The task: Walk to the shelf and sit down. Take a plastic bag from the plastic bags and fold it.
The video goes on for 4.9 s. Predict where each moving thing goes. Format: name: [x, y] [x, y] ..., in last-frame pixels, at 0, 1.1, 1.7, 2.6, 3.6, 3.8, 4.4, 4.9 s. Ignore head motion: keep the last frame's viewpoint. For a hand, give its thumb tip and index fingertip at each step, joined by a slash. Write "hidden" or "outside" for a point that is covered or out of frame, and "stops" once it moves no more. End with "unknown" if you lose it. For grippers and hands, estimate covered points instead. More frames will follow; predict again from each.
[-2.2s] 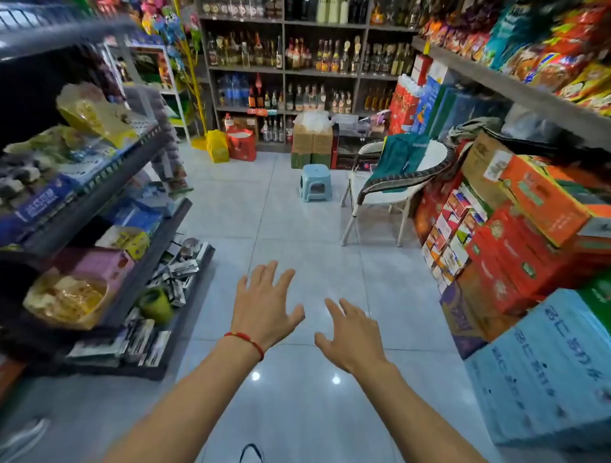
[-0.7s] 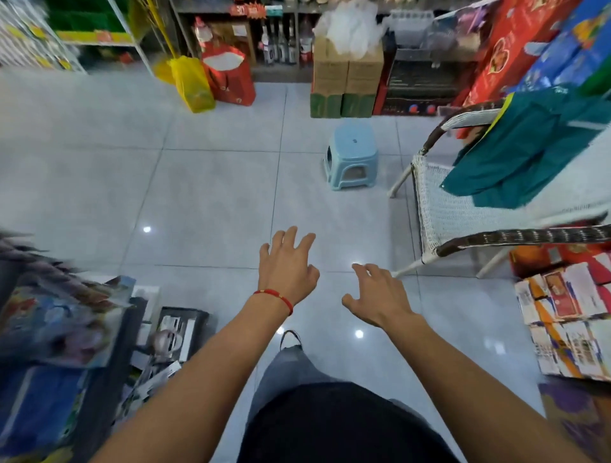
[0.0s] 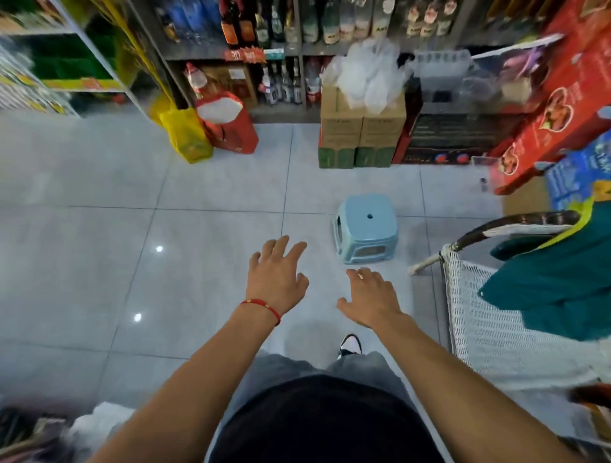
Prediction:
translucent white plastic bag: hidden hidden hidden [386, 71] [379, 93] [379, 91] [386, 93] [386, 93]
left hand: [300, 272]/[301, 240] [273, 62]/[278, 51] [315, 19]/[321, 12] [381, 62]/[377, 64] [376, 77]/[376, 81] [373, 70]/[371, 80] [384, 85]/[386, 79] [373, 91]/[378, 77]
right hand: [340, 296]/[351, 270] [306, 89]/[315, 90] [339, 33]/[349, 33] [384, 78]/[389, 76] [389, 76]/[390, 69] [386, 79]/[387, 71] [391, 74]/[391, 67] [399, 77]/[402, 73]

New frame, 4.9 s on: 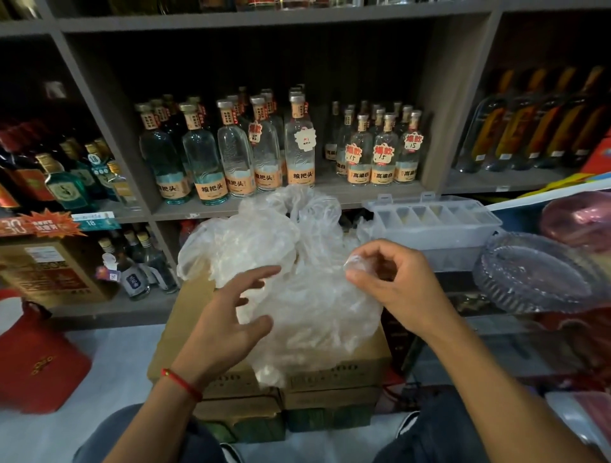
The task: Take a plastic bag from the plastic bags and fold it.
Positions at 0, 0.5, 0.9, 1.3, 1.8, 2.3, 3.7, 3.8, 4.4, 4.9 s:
translucent white plastic bag: [315, 320] [331, 324] [343, 328] [350, 343] [320, 310] [307, 305] [322, 294] [327, 294] [319, 287] [303, 298]
left hand: [272, 312]/[282, 273] [292, 292]/[292, 279] [279, 279]/[298, 284] [337, 293]/[334, 256] [287, 263]/[288, 256] [250, 257]/[261, 261] [253, 286]/[262, 241] [279, 307]/[305, 258] [262, 260]/[265, 259] [248, 261]/[255, 276]
right hand: [346, 273]/[350, 262] [362, 263]/[365, 264] [375, 261]/[377, 262] [347, 282]/[354, 269] [377, 295]/[369, 272] [398, 281]/[394, 270] [355, 284]/[348, 264] [358, 280]/[353, 261] [397, 266]/[377, 251] [410, 268]/[407, 258]

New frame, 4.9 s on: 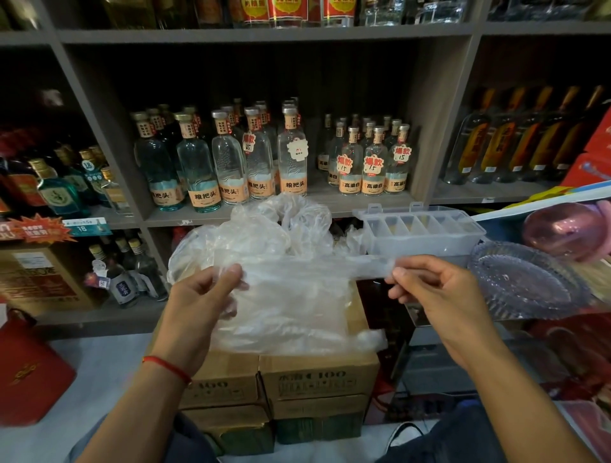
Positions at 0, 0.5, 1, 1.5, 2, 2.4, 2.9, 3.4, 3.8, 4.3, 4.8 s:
translucent white plastic bag: [291, 302] [290, 327] [294, 310] [311, 291] [337, 231] [340, 239] [340, 258] [345, 255] [349, 285] [340, 289] [334, 294]
left hand: [237, 265]/[244, 281] [233, 269]/[246, 280] [225, 258]/[239, 283] [302, 210]/[304, 220] [296, 238]/[299, 232] [304, 258]/[293, 228] [293, 254]/[288, 224] [294, 255]/[298, 252] [291, 247]/[294, 239] [287, 258]/[305, 274] [285, 255]/[279, 288]
right hand: [396, 273]/[392, 264] [404, 277]/[401, 278] [406, 279]/[402, 277] [335, 256]/[329, 243] [380, 219]/[372, 218] [388, 237]/[380, 230] [392, 248]/[386, 221] [391, 247]/[391, 244] [399, 231]/[383, 228] [366, 255]/[361, 251] [373, 244]/[389, 274]

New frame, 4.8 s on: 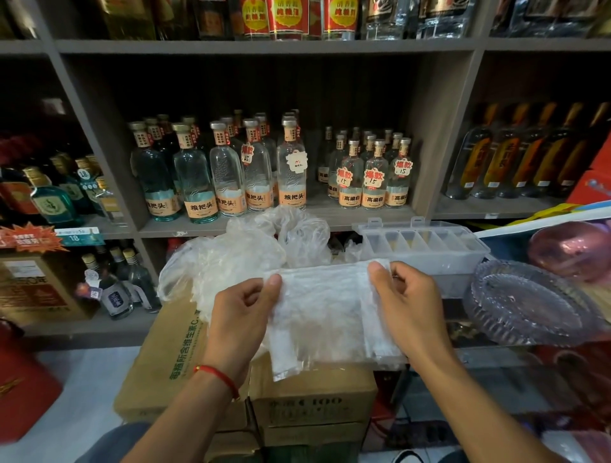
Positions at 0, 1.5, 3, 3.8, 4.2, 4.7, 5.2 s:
translucent white plastic bag: [329, 317] [312, 315] [314, 326] [319, 333] [323, 349] [343, 339] [341, 349]
left hand: [278, 273]/[272, 309] [253, 264]/[252, 296] [274, 294]/[270, 284] [295, 315]/[296, 312] [299, 324]/[302, 326] [308, 327]/[311, 321] [304, 318]/[306, 316]
right hand: [372, 263]/[389, 296] [370, 268]/[363, 294] [352, 297]/[365, 256] [332, 310]/[332, 294] [327, 325]/[326, 311] [345, 316]/[345, 301] [346, 297]/[343, 284]

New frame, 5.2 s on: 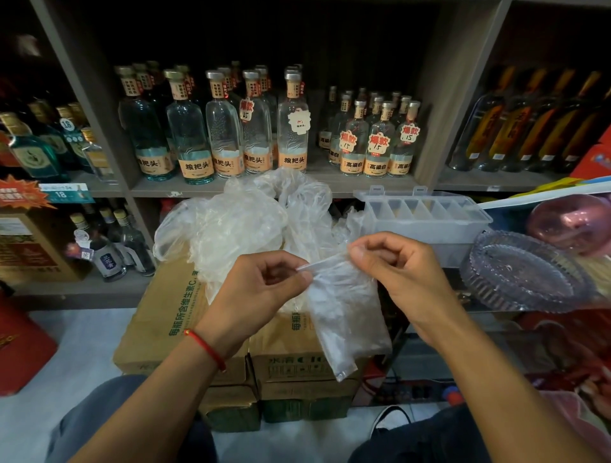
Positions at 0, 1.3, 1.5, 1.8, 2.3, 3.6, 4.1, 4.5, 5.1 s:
translucent white plastic bag: [346, 307] [330, 273] [328, 285] [330, 289] [340, 280] [331, 255] [337, 259] [347, 263] [353, 266]
left hand: [308, 277]/[310, 276] [304, 284]/[313, 265] [299, 278]/[312, 268] [298, 275]/[318, 263] [314, 299]/[318, 273] [299, 232]/[306, 254] [314, 234]/[325, 251] [324, 238]/[336, 255] [325, 252]/[335, 265]
right hand: [353, 256]/[349, 244] [349, 272]/[341, 252] [364, 256]/[339, 255] [323, 288]/[328, 255] [334, 276]/[346, 242] [378, 209]/[346, 239] [350, 226]/[351, 245] [338, 242]/[341, 240] [361, 245]/[353, 242]

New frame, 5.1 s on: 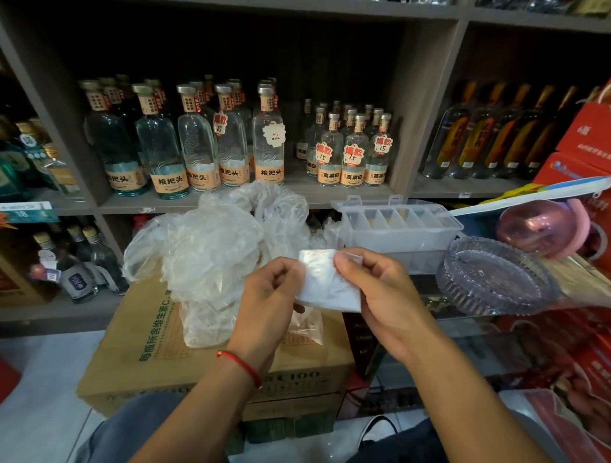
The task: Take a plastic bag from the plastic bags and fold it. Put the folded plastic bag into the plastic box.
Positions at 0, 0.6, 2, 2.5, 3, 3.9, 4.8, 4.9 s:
translucent white plastic bag: [327, 281] [332, 295] [341, 283] [336, 272] [374, 257] [456, 206] [447, 215] [447, 214]
left hand: [300, 267]/[310, 280] [320, 273]/[329, 288] [321, 266]/[330, 287] [320, 252]/[330, 271] [359, 236]/[367, 254] [431, 195]/[437, 185] [418, 210]/[441, 215] [414, 206]/[441, 208]
right hand: [335, 259]/[327, 255] [341, 275]/[333, 253] [339, 254]/[336, 286] [355, 247]/[332, 270] [380, 251]/[373, 251] [472, 205]/[471, 205] [449, 223]/[454, 204] [455, 223]/[455, 203]

